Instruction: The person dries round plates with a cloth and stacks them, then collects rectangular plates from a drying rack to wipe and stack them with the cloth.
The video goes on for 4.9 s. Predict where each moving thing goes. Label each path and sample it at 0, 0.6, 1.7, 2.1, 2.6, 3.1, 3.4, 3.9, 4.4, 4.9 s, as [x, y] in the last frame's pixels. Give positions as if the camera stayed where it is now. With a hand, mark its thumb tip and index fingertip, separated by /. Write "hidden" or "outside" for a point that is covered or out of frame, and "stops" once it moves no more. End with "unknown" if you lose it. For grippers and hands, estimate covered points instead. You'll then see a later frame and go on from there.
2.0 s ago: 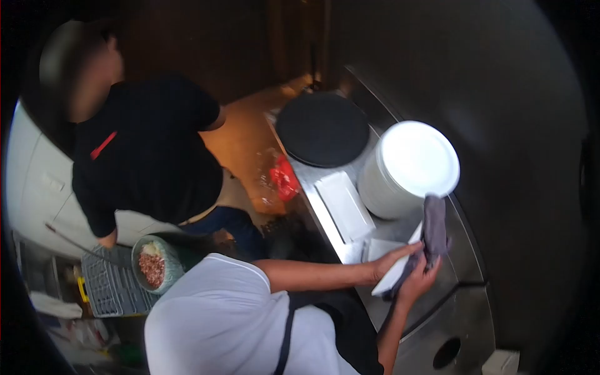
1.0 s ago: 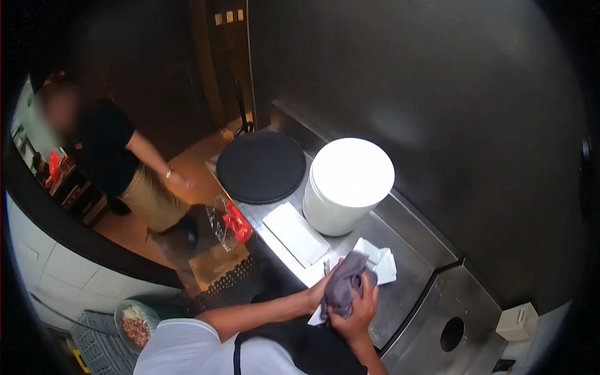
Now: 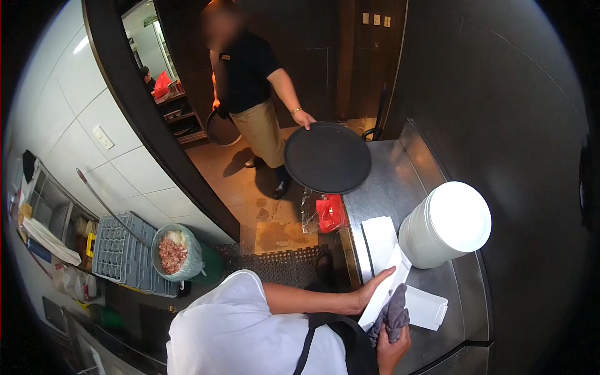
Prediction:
gray-purple cloth: [393, 317] [434, 291] [403, 331] [422, 329] [435, 297] [434, 309] [417, 296] [412, 295] [414, 301] [456, 343]
white rectangular plate: [385, 286] [378, 252] [386, 247] stops
left hand: [395, 267]/[406, 284] [371, 273]/[399, 252] [371, 263]/[397, 263] [369, 263]/[394, 257] [389, 319]/[416, 288] [390, 320]/[415, 286] [390, 317]/[415, 285] [389, 317]/[416, 286] [389, 310]/[417, 285] [393, 323]/[424, 293]
right hand: [385, 328]/[398, 318] [457, 272]/[448, 268] [414, 332]/[415, 326] [433, 329]/[435, 323] [429, 299]/[441, 299] [436, 318]/[446, 312] [401, 301]/[411, 290] [396, 303]/[405, 295] [394, 306]/[400, 301] [463, 343]/[465, 339]

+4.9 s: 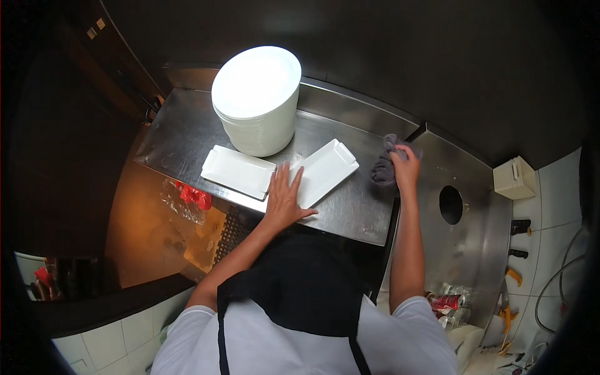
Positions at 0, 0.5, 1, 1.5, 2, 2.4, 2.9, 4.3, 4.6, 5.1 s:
gray-purple cloth: [390, 160] [387, 219] [329, 180] [307, 161] [300, 176] [294, 179] [269, 165] [316, 221] [313, 217] [312, 215]
white rectangular plate: [322, 172] [325, 170] [343, 152] [298, 184] [295, 211] [288, 209] [285, 211] [237, 184] [239, 173] [235, 170]
left hand: [314, 211]/[301, 166] [332, 188]/[329, 151] [321, 161]/[340, 158] [289, 173]/[308, 169] [283, 195]/[306, 191] [272, 183]/[301, 182] [253, 176]/[294, 172] [243, 205]/[253, 171] [236, 196]/[261, 174] [231, 193]/[250, 171]
right hand: [396, 155]/[394, 151] [391, 205]/[390, 192] [313, 198]/[323, 174] [290, 199]/[301, 172] [306, 175]/[308, 160] [307, 196]/[309, 185] [275, 214]/[275, 192] [315, 222]/[316, 211] stops

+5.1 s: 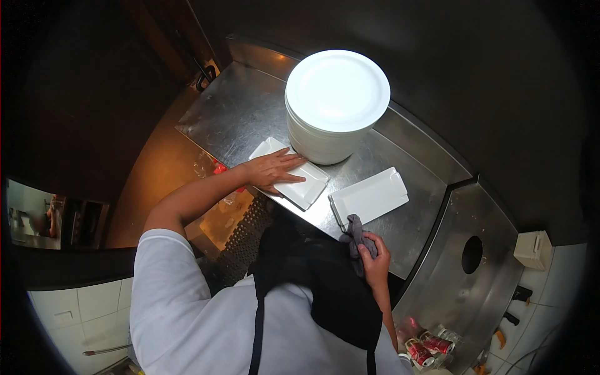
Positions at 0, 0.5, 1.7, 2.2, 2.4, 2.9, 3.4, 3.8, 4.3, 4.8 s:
gray-purple cloth: [359, 243] [353, 237] [380, 175] [354, 200] [375, 183] [402, 184] [397, 185] [354, 236] [397, 268] [393, 226]
white rectangular plate: [290, 172] [285, 170] [268, 111] stops
white rectangular plate: [369, 197] [369, 197] [369, 197] [369, 197] [369, 197] [369, 197] [369, 197] [369, 197] [373, 195] [399, 176]
stack of white rectangular plates: [290, 174] [286, 172] [263, 111] stops
left hand: [279, 195]/[306, 178] [281, 197]/[301, 177] [339, 233]/[336, 191] [343, 231]/[342, 188] [349, 229]/[346, 184] [346, 228]/[344, 184] [345, 226]/[341, 183] [340, 225]/[336, 183] [372, 221]/[382, 185] [374, 193]/[382, 187]
right hand: [360, 246]/[365, 237] [354, 238]/[359, 227] [372, 189]/[383, 177] [365, 201]/[369, 193] [375, 189]/[380, 178] [389, 189]/[393, 184] [390, 197]/[393, 192] [353, 233]/[349, 231] [419, 264]/[410, 247] [378, 237]/[399, 215]

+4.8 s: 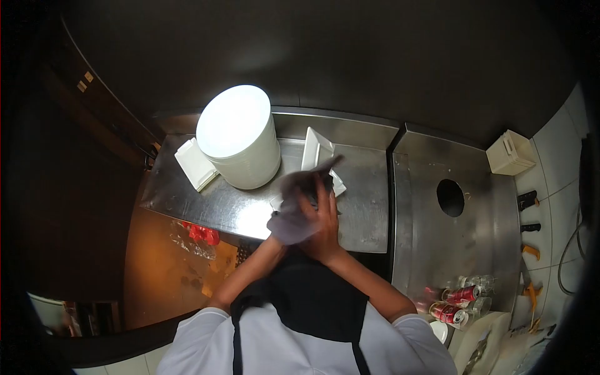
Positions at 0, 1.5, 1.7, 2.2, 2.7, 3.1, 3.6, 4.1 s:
gray-purple cloth: [299, 202] [301, 218] [301, 217] [321, 175] [307, 176] [284, 199] [280, 205] [285, 206]
white rectangular plate: [316, 164] [185, 163] [191, 160] [195, 162] stops
left hand: [296, 188]/[307, 180] [194, 156]/[174, 164] [203, 153]/[183, 159] [203, 153]/[182, 160] [287, 229]/[268, 199] [292, 230]/[275, 191] stops
right hand: [293, 217]/[297, 190] [310, 208]/[311, 206] [313, 207]/[314, 205] [342, 163]/[342, 163] [298, 193]/[305, 169] [291, 215]/[286, 199] [287, 224]/[283, 207] [286, 226]/[288, 212]

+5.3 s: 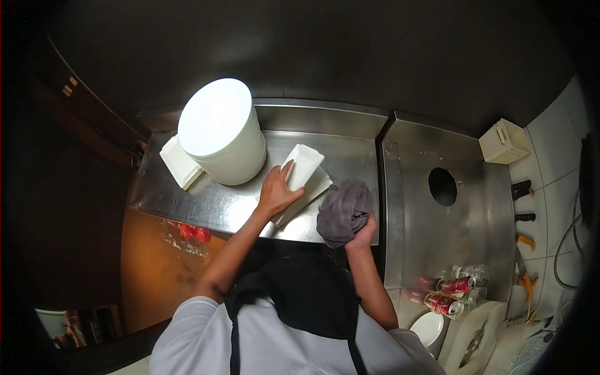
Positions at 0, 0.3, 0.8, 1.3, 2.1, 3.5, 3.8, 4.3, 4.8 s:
gray-purple cloth: [343, 213] [281, 193] [249, 184] [270, 177] [238, 244] [296, 180] [278, 188] [312, 185] [299, 182]
white rectangular plate: [295, 178] [297, 173] [260, 216] [255, 216] [155, 180] [176, 161] stops
left hand: [302, 190]/[291, 161] [275, 180]/[294, 173] [239, 192]/[263, 182] [249, 203]/[274, 192] [152, 169]/[145, 174] [228, 202]/[214, 192] [282, 225]/[256, 191] [279, 225]/[257, 191] [277, 223]/[255, 190]
right hand: [366, 206]/[352, 193] [272, 207]/[278, 180] [260, 215]/[266, 193] [275, 185]/[280, 159] [243, 251]/[242, 226] [300, 181]/[308, 158] [281, 203]/[277, 180] [314, 192]/[306, 181] [305, 181]/[301, 167]

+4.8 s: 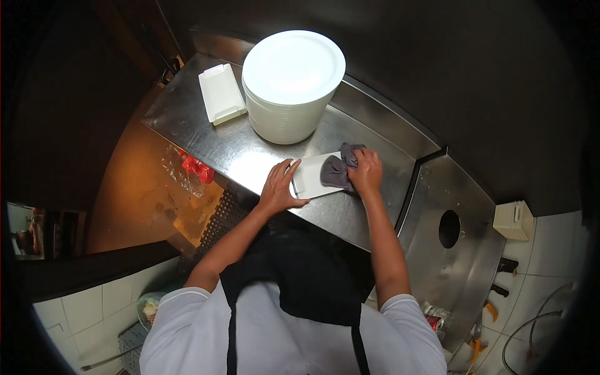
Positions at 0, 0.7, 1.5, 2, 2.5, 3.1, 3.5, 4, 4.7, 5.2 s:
gray-purple cloth: [341, 169] [343, 250] [362, 194] [349, 177] [342, 156] [273, 212] [296, 202] [316, 211] [345, 166] [310, 185]
white rectangular plate: [322, 174] [341, 175] [386, 167] [344, 161] [315, 194] [231, 134] [204, 90] [218, 90] [223, 88] [223, 88]
left hand: [305, 200]/[299, 159] [330, 197]/[340, 160] [348, 173]/[366, 177] [317, 158]/[346, 159] [312, 186]/[328, 185] [225, 146]/[244, 135] [222, 91]/[199, 89] [238, 91]/[207, 89] [294, 193]/[288, 156] [302, 199]/[301, 156]
right hand: [347, 170]/[350, 156] [350, 249]/[345, 238] [342, 215]/[368, 189] [336, 194]/[357, 170] [332, 166]/[351, 136] [281, 226]/[277, 199] [298, 214]/[300, 192] [320, 220]/[325, 201] [345, 173]/[357, 157] [312, 200]/[310, 186]

